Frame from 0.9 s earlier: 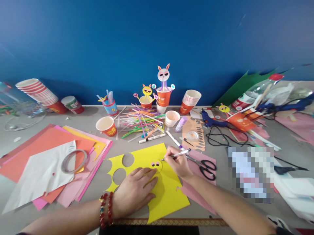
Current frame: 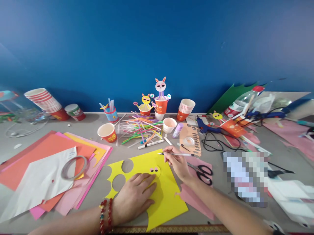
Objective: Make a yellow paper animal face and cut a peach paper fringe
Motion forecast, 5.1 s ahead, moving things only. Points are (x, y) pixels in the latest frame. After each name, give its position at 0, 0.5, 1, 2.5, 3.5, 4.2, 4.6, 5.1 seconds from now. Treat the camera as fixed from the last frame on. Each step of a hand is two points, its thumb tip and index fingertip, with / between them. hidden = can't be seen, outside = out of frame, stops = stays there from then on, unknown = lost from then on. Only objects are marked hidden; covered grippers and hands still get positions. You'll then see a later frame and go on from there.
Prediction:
black pen with clear barrel: (177, 154) (172, 163) (171, 167) stops
right hand: (165, 152)/(164, 153) (161, 165)/(163, 166) (159, 169)/(162, 173) stops

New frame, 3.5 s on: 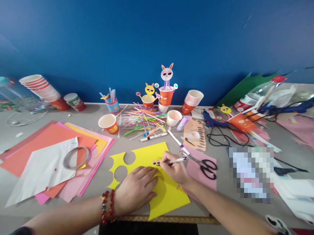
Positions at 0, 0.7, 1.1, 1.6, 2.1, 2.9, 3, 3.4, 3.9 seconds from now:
black pen with clear barrel: (175, 161) (174, 161) (174, 161) (174, 160) (174, 160) (176, 160) (177, 159) (184, 144) (213, 145)
left hand: (156, 193)/(159, 179) (156, 192)/(160, 179) (155, 192)/(160, 179) (155, 192)/(159, 179) (155, 192)/(159, 179) (155, 193)/(159, 179) (155, 192)/(159, 180) (154, 191)/(159, 180) (151, 182)/(150, 182)
right hand: (162, 162)/(165, 166) (162, 163)/(165, 167) (162, 163)/(167, 167) (163, 162)/(167, 166) (163, 161)/(167, 166) (164, 160)/(167, 165) (165, 158)/(168, 162) (180, 145)/(180, 144) (204, 140)/(203, 145)

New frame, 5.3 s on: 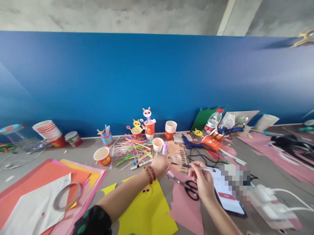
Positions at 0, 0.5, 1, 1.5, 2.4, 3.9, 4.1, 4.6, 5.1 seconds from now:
black pen with clear barrel: (195, 168) (170, 165) (167, 171) (140, 169) (140, 163) stops
black pen cap: (174, 163) (151, 165) (153, 175) (134, 171) (132, 166) stops
white marker with purple band: (170, 174) (170, 174) (170, 174) (170, 174) (165, 166) (159, 180) (160, 183) (158, 185) (158, 185)
translucent white marker cap: hidden hidden hidden hidden (157, 178) (140, 212) stops
left hand: (171, 165)/(171, 163) (150, 167)/(151, 168) (149, 177)/(149, 180) (133, 173)/(134, 174) (141, 178)/(141, 175) (140, 212)/(143, 208) (141, 210)/(144, 206) (141, 210)/(143, 209) (141, 210)/(142, 209)
right hand: (192, 162)/(192, 168) (167, 161)/(167, 168) (162, 167)/(164, 174) (157, 166)/(156, 169) (161, 170)/(163, 172) (150, 185)/(151, 186) (151, 187)/(153, 189) (149, 187)/(153, 192) (149, 188)/(153, 192)

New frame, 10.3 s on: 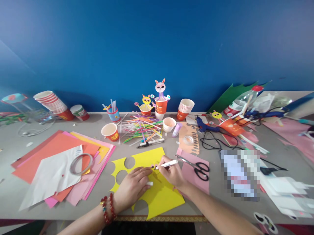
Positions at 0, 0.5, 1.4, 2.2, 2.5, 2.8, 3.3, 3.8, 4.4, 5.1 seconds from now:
white marker with purple band: (168, 164) (168, 164) (167, 165) (169, 163) (168, 164) (169, 163) (168, 164) (167, 164) (171, 162) (179, 155)
translucent white marker cap: (150, 183) (150, 183) (149, 184) (149, 183) (149, 183) (149, 183) (149, 183) (149, 183) (150, 183) (146, 170)
left hand: (150, 184)/(152, 182) (150, 184)/(151, 183) (151, 184)/(152, 182) (150, 184)/(151, 183) (151, 184)/(151, 182) (150, 184)/(151, 182) (151, 184)/(152, 182) (151, 184)/(152, 182) (150, 184)/(151, 183) (146, 172)/(149, 170)
right hand: (159, 164)/(162, 169) (159, 165)/(162, 169) (158, 165)/(161, 170) (159, 164)/(162, 168) (158, 165)/(162, 169) (159, 164)/(162, 169) (158, 164)/(162, 169) (158, 164)/(162, 169) (160, 163)/(162, 167) (170, 154)/(170, 155)

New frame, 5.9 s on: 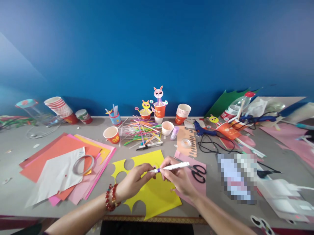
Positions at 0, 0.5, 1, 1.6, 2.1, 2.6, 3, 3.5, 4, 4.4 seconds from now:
white marker with purple band: (173, 167) (173, 171) (178, 169) (173, 160) (175, 146) stops
translucent white marker cap: (154, 171) (154, 173) (159, 174) (162, 161) (166, 139) stops
left hand: (154, 171)/(155, 178) (154, 173)/(152, 180) (159, 174)/(158, 178) (158, 161)/(161, 158) (146, 160)/(148, 160) (141, 168)/(144, 167) (152, 177)/(151, 164) (154, 173)/(153, 163) stops
right hand: (162, 168)/(163, 171) (166, 163)/(167, 181) (169, 162)/(170, 177) (172, 158)/(174, 160) (181, 152)/(177, 150) (182, 153)/(176, 151) (182, 153)/(175, 151) (180, 153)/(175, 151) (184, 152)/(179, 150) (195, 167)/(194, 166)

